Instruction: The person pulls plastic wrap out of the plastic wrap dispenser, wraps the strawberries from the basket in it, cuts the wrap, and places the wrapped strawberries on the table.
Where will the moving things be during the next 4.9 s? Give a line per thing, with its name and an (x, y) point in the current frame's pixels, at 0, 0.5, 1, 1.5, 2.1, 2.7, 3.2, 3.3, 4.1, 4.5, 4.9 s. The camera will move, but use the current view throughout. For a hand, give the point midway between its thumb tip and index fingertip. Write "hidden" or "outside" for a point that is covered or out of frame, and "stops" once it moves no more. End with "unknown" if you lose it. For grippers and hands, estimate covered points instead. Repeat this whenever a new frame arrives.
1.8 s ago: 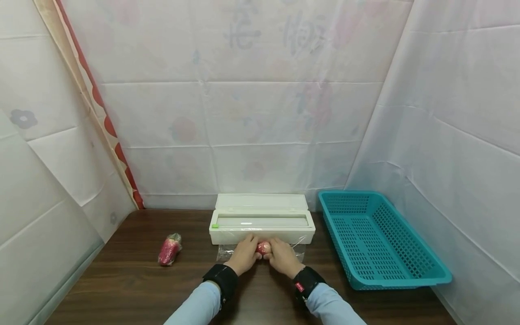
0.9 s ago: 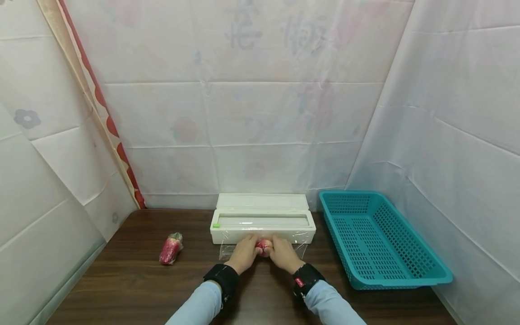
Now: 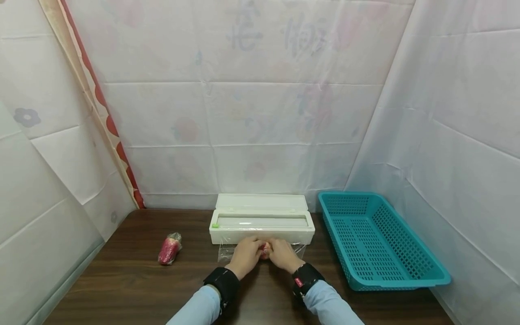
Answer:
clear plastic wrap sheet: (262, 252) (262, 252) (262, 252) (262, 251) (254, 252) (250, 253) (273, 251) stops
left hand: (256, 249) (256, 248) (255, 246) (256, 247) (232, 234) (217, 230) stops
right hand: (258, 249) (261, 251) (260, 250) (258, 248) (259, 247) (250, 243) (240, 240) (235, 239) (219, 236) (215, 233) (209, 232)

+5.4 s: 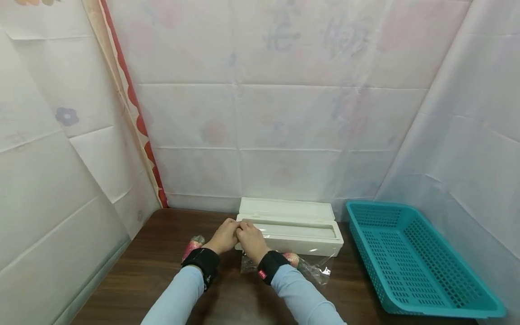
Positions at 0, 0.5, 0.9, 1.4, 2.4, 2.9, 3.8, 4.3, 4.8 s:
right hand: (233, 235) (234, 234) (239, 234) (250, 237) (252, 237) (251, 236) (249, 233) (252, 233) (264, 233)

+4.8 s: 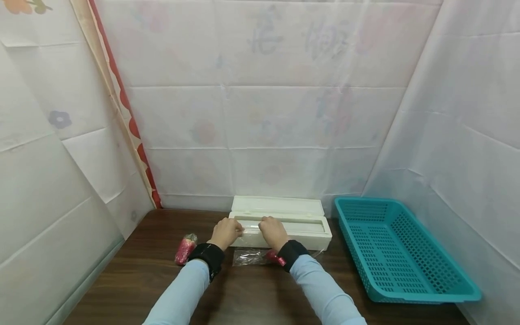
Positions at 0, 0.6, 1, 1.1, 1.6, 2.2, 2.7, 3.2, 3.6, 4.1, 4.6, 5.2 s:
red strawberry: (275, 257) (275, 257) (275, 257) (275, 257) (275, 257) (275, 257) (275, 257) (275, 257) (279, 254) (278, 254) (278, 259) (278, 270)
clear plastic wrap sheet: (266, 256) (266, 256) (266, 256) (266, 256) (266, 256) (266, 256) (266, 256) (266, 256) (274, 256) (272, 256) (273, 259) (279, 262)
left hand: (236, 233) (236, 233) (236, 232) (236, 232) (236, 233) (235, 233) (235, 233) (236, 232) (236, 232) (236, 231) (238, 233) (267, 270)
right hand: (256, 230) (267, 232) (271, 233) (274, 233) (293, 233) (309, 234) (314, 232) (313, 233) (277, 255) (274, 256) (273, 261) (274, 272)

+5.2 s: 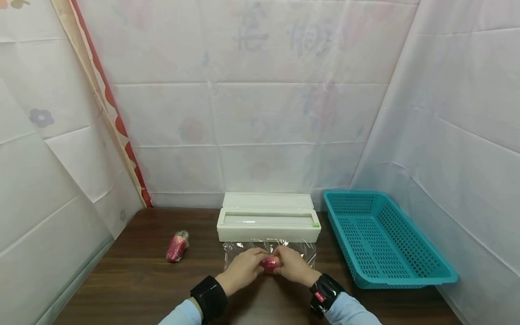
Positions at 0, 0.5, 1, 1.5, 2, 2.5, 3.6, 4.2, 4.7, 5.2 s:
red strawberry: (270, 264) (271, 274) (273, 276) (273, 275) (272, 272) stops
clear plastic wrap sheet: (269, 253) (266, 263) (265, 267) (267, 270) stops
left hand: (259, 265) (265, 278) (264, 278) (265, 277) (264, 272) (263, 268) (262, 279) (261, 277) (259, 274) (260, 271)
right hand: (266, 266) (266, 266) (268, 265) (270, 264) (269, 263) (266, 273) (267, 282) (268, 275) (266, 271) (263, 268)

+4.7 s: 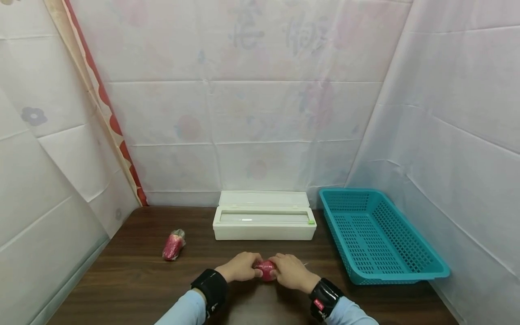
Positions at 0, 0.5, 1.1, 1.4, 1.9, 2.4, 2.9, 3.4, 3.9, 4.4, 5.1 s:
clear plastic wrap sheet: (266, 270) (267, 269) (267, 269) (267, 270) (266, 271) (264, 270) (264, 268) (264, 266) (260, 261) (259, 261) (265, 269)
left hand: (256, 272) (257, 268) (258, 274) (257, 274) (257, 274) (238, 262) (243, 260) (247, 266) (253, 271) (261, 277) (243, 262)

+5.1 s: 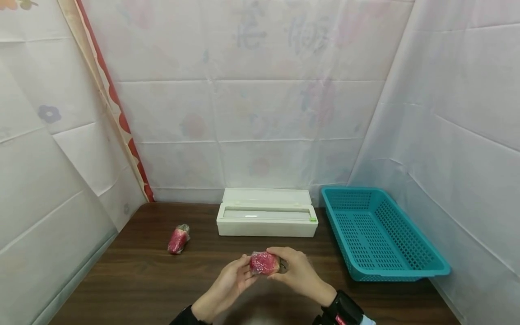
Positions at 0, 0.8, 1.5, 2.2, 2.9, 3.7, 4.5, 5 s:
red strawberry: (266, 264) (263, 283) (259, 283) (265, 294) (267, 300) (269, 290) (270, 289) (265, 282)
clear plastic wrap sheet: (266, 264) (267, 282) (272, 261) (277, 272) (277, 281) (270, 283) (271, 286) (266, 280)
left hand: (246, 257) (259, 273) (256, 276) (264, 289) (266, 294) (264, 286) (263, 283) (260, 280)
right hand: (260, 266) (256, 286) (285, 242) (278, 245) (272, 251) (261, 263) (255, 275) (264, 264)

